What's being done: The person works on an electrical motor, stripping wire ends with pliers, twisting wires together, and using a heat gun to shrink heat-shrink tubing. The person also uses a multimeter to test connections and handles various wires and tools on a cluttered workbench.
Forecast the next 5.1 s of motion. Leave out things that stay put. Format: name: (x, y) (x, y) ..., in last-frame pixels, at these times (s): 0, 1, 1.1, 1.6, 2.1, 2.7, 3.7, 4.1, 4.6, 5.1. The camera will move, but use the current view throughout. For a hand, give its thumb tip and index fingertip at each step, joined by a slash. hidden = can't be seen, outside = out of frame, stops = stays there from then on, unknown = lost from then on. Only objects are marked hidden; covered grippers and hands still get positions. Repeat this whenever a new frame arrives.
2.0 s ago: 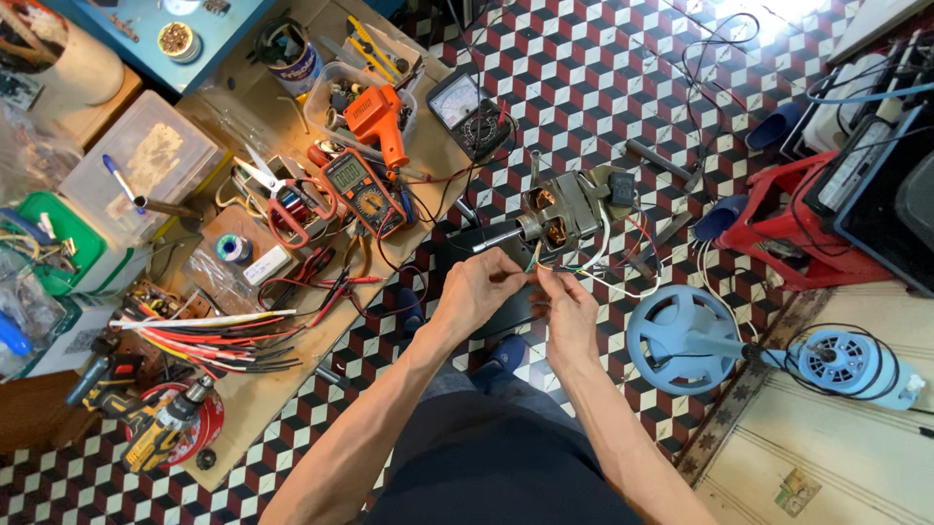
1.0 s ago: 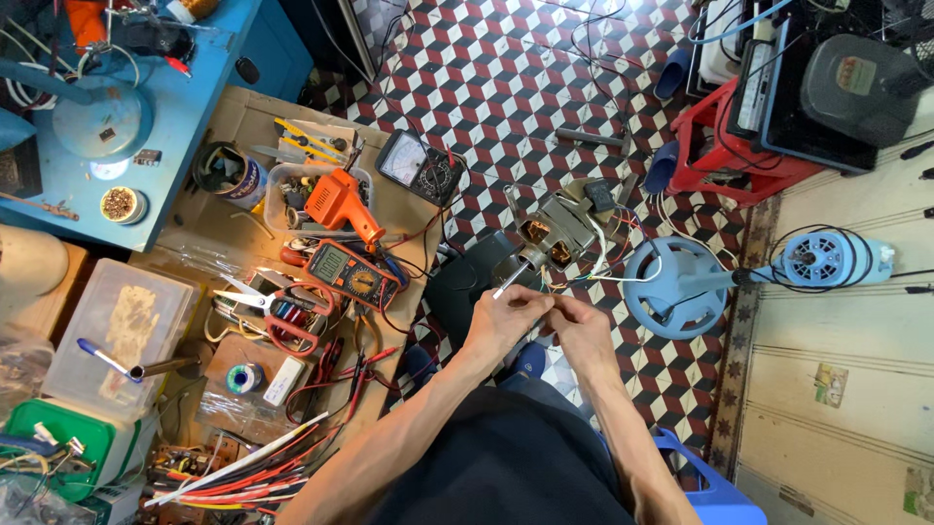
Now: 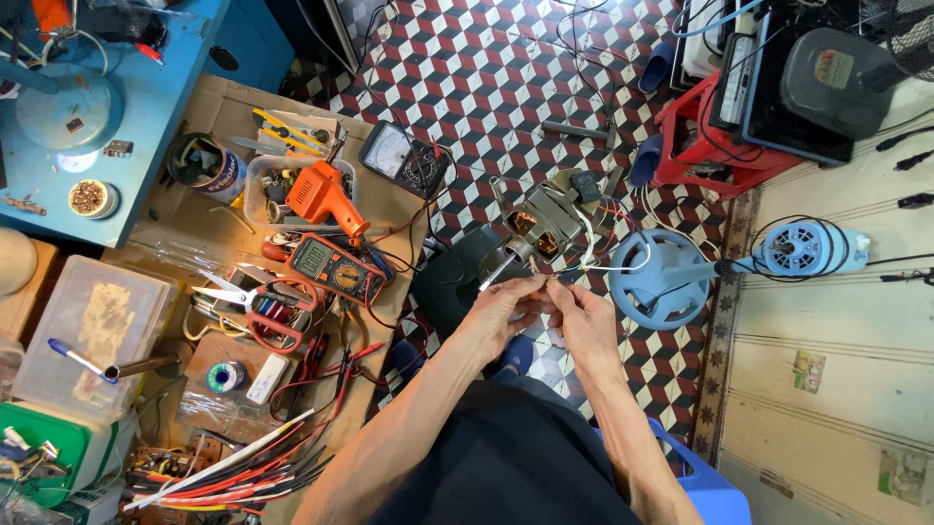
thin motor lead wires: (552, 276) (556, 277) (554, 274) (533, 268) hidden hidden hidden hidden hidden hidden
left hand: (537, 277)/(537, 290) (539, 274)/(542, 283) (541, 273)/(545, 281) (515, 279)/(526, 283) (190, 320)/(225, 325) outside outside outside outside (164, 464)/(162, 461)
right hand: (554, 284)/(545, 297) (565, 293)/(566, 293) (575, 295)/(573, 296) (571, 285)/(573, 272) (279, 365)/(277, 350) (222, 322)/(232, 316) (67, 196)/(67, 180) (180, 265)/(191, 265) (88, 322)/(90, 291) (223, 370)/(241, 357)

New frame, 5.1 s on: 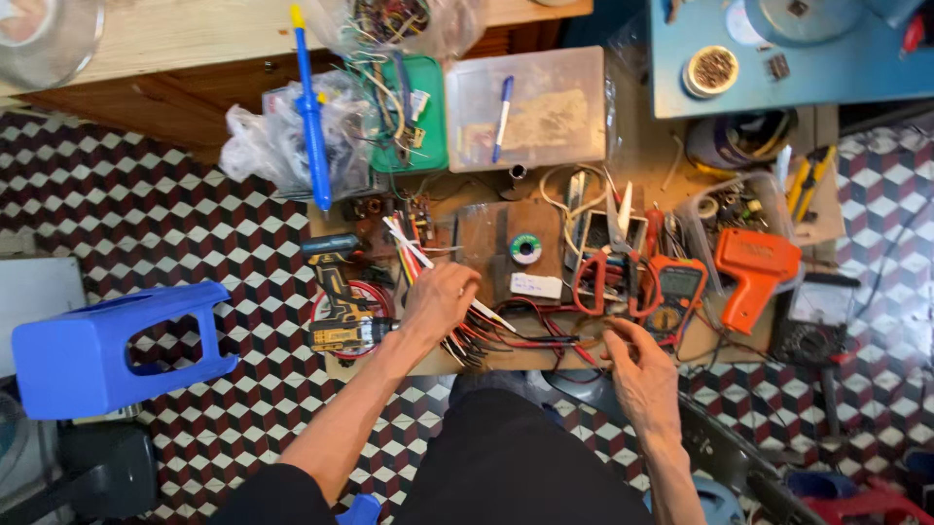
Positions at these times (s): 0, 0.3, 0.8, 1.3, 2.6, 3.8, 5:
red-handled scissors: (617, 255) (617, 255) (617, 255) (613, 220) (509, 434) (478, 406) (481, 400)
left hand: (470, 287)/(469, 280) (476, 332)/(478, 327) (496, 346)/(493, 334) (464, 379)/(463, 379) (469, 354)/(471, 345) stops
right hand: (611, 337)/(612, 331) (617, 360)/(611, 377) (603, 261)/(644, 244) (613, 267)/(624, 268) (477, 450)/(495, 470) (451, 429)/(479, 449) (451, 425)/(475, 456)

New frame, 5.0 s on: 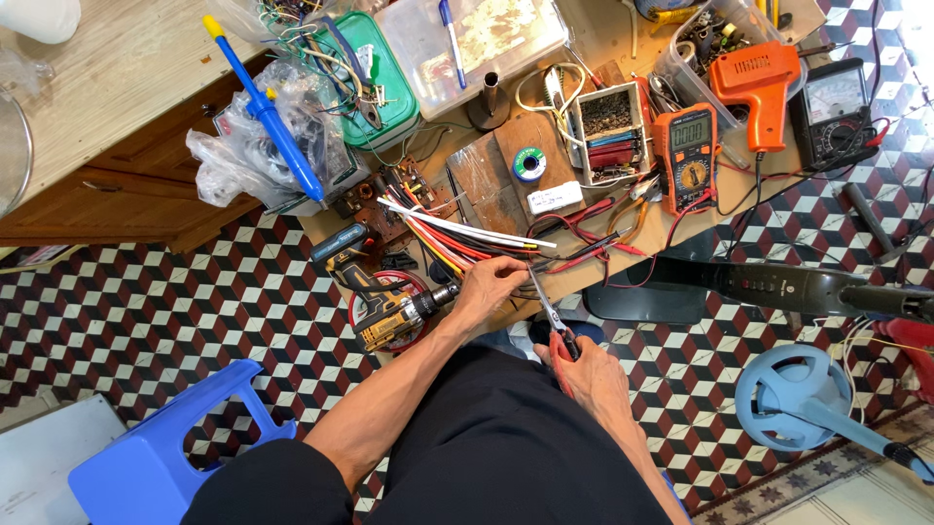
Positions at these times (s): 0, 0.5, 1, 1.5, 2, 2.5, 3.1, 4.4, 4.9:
left hand: (526, 275)/(527, 270) (526, 274)/(527, 267) (525, 277)/(527, 270) (524, 274)/(527, 267) (527, 271)/(528, 266) (528, 271)/(531, 264) (530, 273)/(533, 266) (531, 266)/(525, 245) (540, 268)/(539, 260)
right hand: (539, 348)/(572, 371) (539, 346)/(572, 374) (543, 345)/(575, 374) (544, 344)/(573, 371) (540, 343)/(572, 366) (543, 345)/(575, 363) (544, 345)/(573, 364) (568, 332)/(596, 323) (557, 338)/(592, 342)

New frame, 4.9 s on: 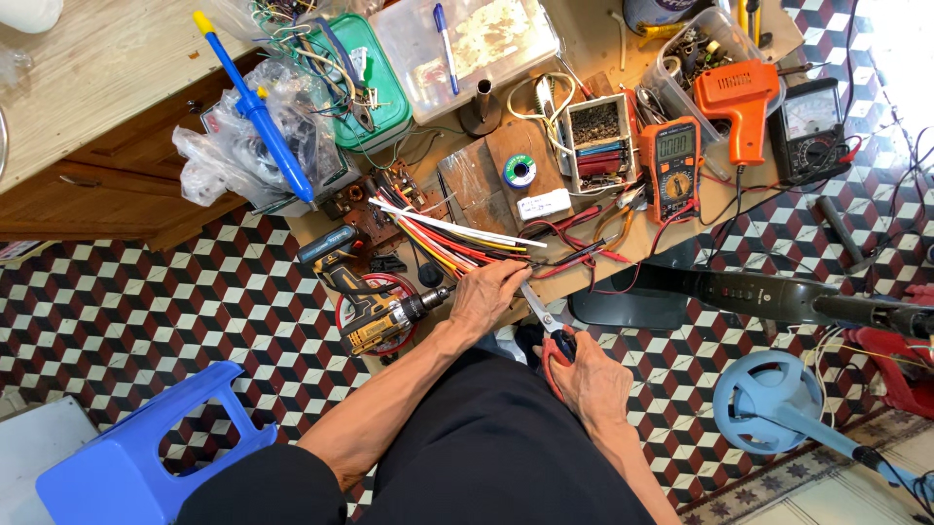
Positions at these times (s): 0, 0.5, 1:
red-handled scissors: (552, 330) (555, 327) (637, 186)
left hand: (525, 274)/(525, 266) (524, 264)/(524, 259) (498, 278)/(498, 262)
right hand: (541, 344)/(574, 348) (542, 346)/(576, 354) (616, 240)/(632, 235)

